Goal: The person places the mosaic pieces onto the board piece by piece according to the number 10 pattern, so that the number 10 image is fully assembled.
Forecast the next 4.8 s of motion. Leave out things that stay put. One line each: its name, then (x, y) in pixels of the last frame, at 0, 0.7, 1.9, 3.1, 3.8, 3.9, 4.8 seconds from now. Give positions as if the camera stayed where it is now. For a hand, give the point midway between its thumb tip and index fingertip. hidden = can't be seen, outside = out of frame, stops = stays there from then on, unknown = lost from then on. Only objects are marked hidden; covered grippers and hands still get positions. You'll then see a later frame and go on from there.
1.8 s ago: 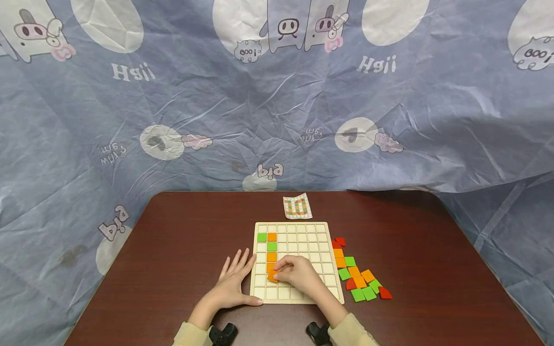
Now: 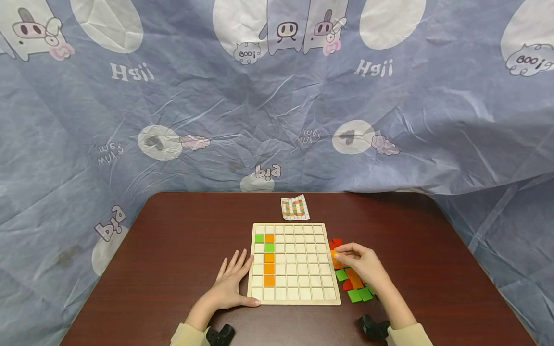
orange square tile: (365, 276) (365, 276) (367, 273) (280, 267) (260, 274) (259, 276) (258, 281)
right hand: (341, 254) (371, 266) (369, 275) (283, 266) (265, 273) (264, 274) (264, 278)

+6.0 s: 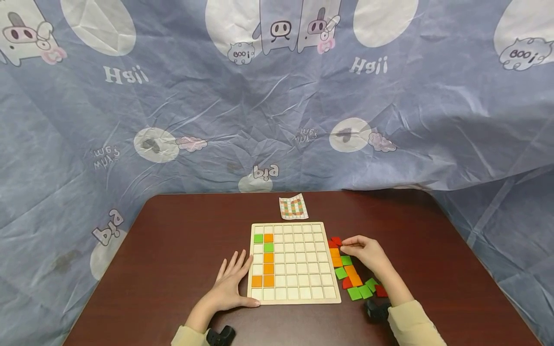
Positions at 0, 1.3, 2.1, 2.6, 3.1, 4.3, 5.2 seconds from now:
green square tile: (346, 260) (348, 260) (302, 261) (281, 275) (280, 280) stops
right hand: (347, 247) (353, 263) (308, 261) (286, 273) (286, 278) (331, 231) (341, 240)

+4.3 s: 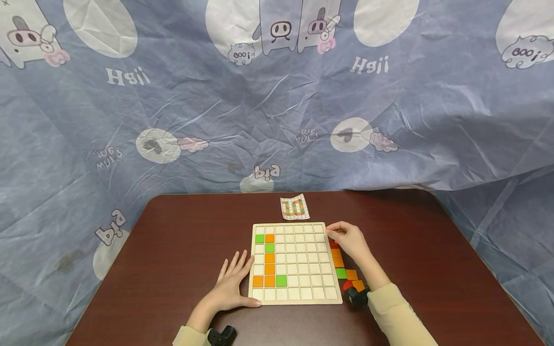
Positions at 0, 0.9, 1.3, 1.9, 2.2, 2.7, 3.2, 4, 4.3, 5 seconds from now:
red quarter-circle tile: hidden (338, 239) (339, 239) (320, 227) (301, 230) (290, 234) stops
right hand: (332, 232) (342, 240) (342, 240) (321, 229) (306, 228) (297, 231) (294, 234) (303, 231) (325, 228) (347, 251)

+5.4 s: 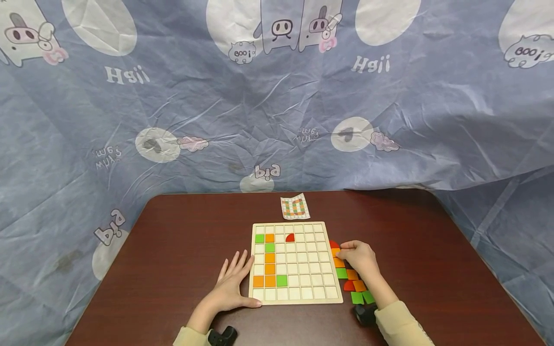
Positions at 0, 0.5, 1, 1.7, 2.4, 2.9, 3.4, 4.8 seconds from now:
orange square tile: (336, 252) (336, 250) (326, 244) (293, 244) stops
right hand: (346, 252) (346, 251) (333, 240) (300, 241) (297, 245) (299, 243) (329, 237) (356, 275)

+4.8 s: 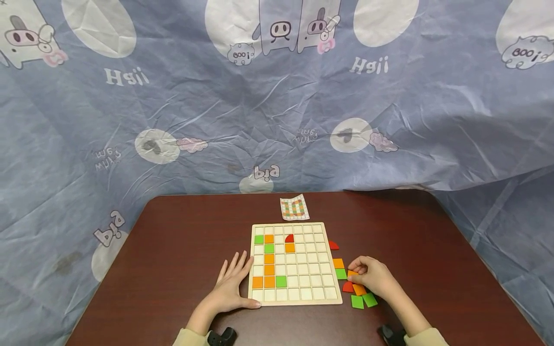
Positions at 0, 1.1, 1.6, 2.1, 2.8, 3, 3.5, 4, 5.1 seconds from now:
orange square tile: (352, 274) (353, 275) (328, 258) (299, 253) (291, 257) stops
right hand: (355, 276) (353, 279) (330, 256) (305, 251) (295, 255) (295, 256) (297, 255) (325, 245) (343, 264)

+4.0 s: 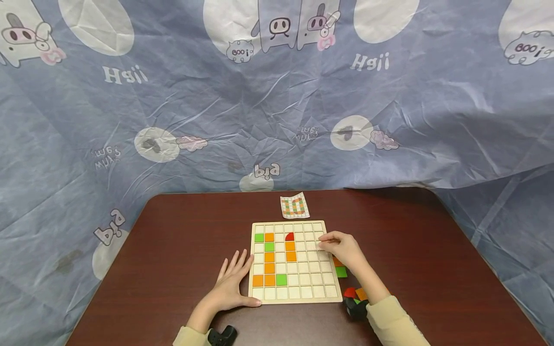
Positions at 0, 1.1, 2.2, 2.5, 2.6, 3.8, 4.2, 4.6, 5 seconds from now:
orange square tile: (338, 262) (338, 261) (345, 261) (343, 257) (341, 255) (293, 262) (293, 266) stops
right hand: (326, 243) (343, 262) (347, 265) (346, 261) (343, 259) (300, 260) (297, 264) stops

